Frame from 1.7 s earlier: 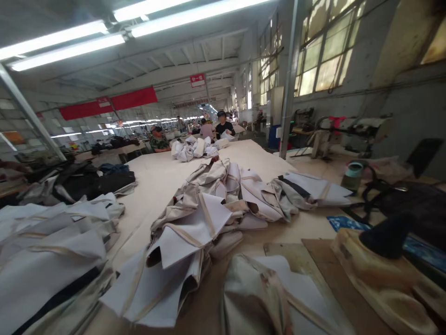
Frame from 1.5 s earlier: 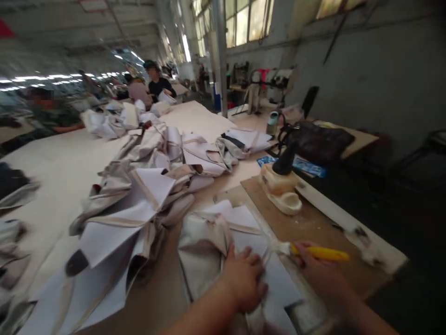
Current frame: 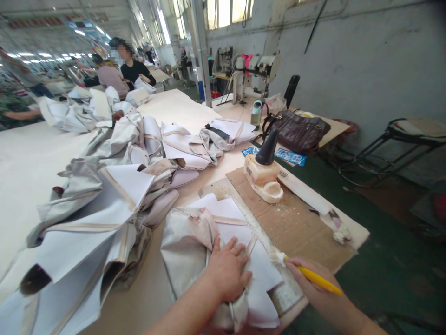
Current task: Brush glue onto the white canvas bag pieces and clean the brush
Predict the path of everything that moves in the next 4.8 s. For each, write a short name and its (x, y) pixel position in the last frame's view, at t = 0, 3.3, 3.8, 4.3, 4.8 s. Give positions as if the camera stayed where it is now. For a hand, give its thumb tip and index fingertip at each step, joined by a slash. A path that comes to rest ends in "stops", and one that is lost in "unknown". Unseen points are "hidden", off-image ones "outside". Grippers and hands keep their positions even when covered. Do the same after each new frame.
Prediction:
yellow-handled glue brush: (304, 272) (229, 183) (232, 187) (240, 196) (234, 187)
white canvas bag piece: (216, 256) (208, 231) (209, 233) stops
left hand: (253, 275)/(253, 260) (230, 232)/(229, 216) (229, 230)/(228, 215) unknown
right hand: (287, 270)/(282, 267) (224, 184)/(224, 188) (227, 188)/(229, 193) (235, 199)/(237, 204) (227, 188)/(229, 194)

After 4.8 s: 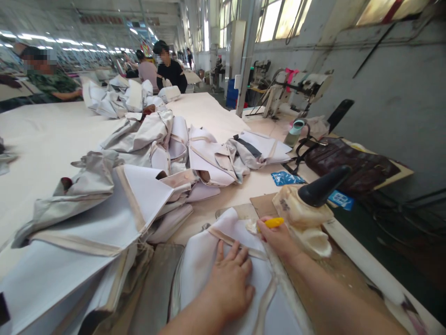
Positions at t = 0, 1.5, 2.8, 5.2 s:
yellow-handled glue brush: (268, 224) outside outside hidden
white canvas bag piece: (223, 274) (222, 305) (223, 312) hidden
left hand: (258, 292)/(257, 264) outside/(281, 326) outside/(281, 328) unknown
right hand: (259, 223)/(259, 230) (300, 321)/outside outside unknown

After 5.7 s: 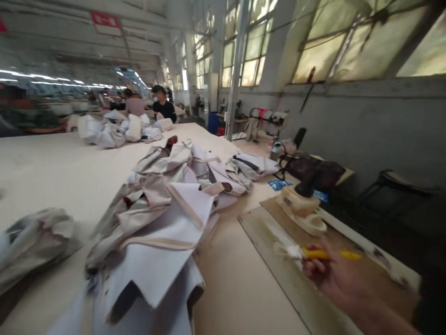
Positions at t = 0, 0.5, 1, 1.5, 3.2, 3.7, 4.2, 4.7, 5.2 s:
yellow-handled glue brush: hidden (334, 267) (379, 287) (392, 290) (355, 212) outside outside outside outside
white canvas bag piece: outside (48, 262) (48, 262) (48, 262) hidden hidden hidden hidden hidden
long white wire-bristle comb: (341, 226) (341, 226) (341, 226) (341, 226) (336, 205) outside outside outside outside

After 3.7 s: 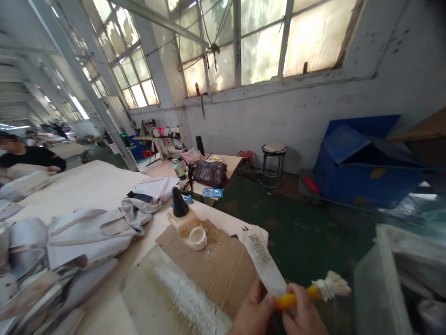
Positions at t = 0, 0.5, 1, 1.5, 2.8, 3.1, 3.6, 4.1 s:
yellow-handled glue brush: (310, 292) (353, 313) (351, 300) (328, 309) (323, 284) (321, 274) (313, 278) (304, 274)
long white wire-bristle comb: (265, 265) (277, 316) outside outside hidden (274, 327) (269, 315) (270, 322)
left hand: (274, 296)/(275, 280) (286, 323)/(280, 305) outside/(296, 333) outside/(295, 333) unknown
right hand: (285, 307)/(285, 289) (337, 311)/(324, 305) (331, 302)/(327, 304) (322, 311)/(319, 313) (304, 278)/(309, 286) (310, 266)/(320, 279) (315, 258)/(312, 273) (294, 269)/(302, 279)

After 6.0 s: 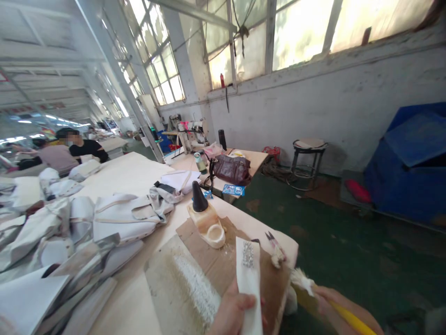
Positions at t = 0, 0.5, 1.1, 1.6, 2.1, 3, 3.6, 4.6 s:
yellow-handled glue brush: (331, 303) (391, 310) (383, 306) (360, 302) (350, 308) (344, 320) (341, 319) (338, 320)
long white wire-bristle comb: (249, 284) (236, 211) (240, 214) stops
left hand: (252, 300)/(251, 279) (238, 206)/(236, 207) (246, 207)/(238, 202) (330, 311)/(335, 312) (321, 312)/(316, 314) (312, 320)/(307, 315) (302, 310)/(307, 310) (271, 294)/(277, 299)
right hand: (318, 311)/(318, 301) (417, 302)/(390, 303) (399, 303)/(393, 306) (369, 293)/(366, 298) (352, 294)/(348, 301) (344, 303)/(345, 313) (337, 299)/(338, 310) (339, 301)/(341, 313)

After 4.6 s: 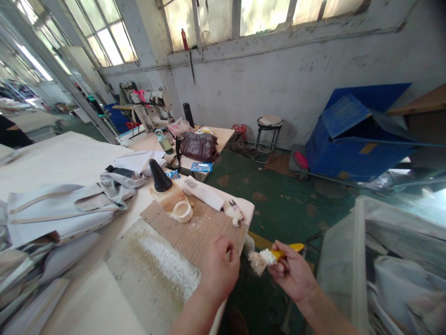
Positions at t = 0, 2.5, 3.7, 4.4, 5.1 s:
yellow-handled glue brush: (275, 255) hidden (274, 259) (288, 257) (282, 250)
left hand: (228, 251)/(232, 254) (238, 249)/(243, 252) (251, 264)/(254, 264) (220, 246)/(224, 247) (268, 276)/(264, 270)

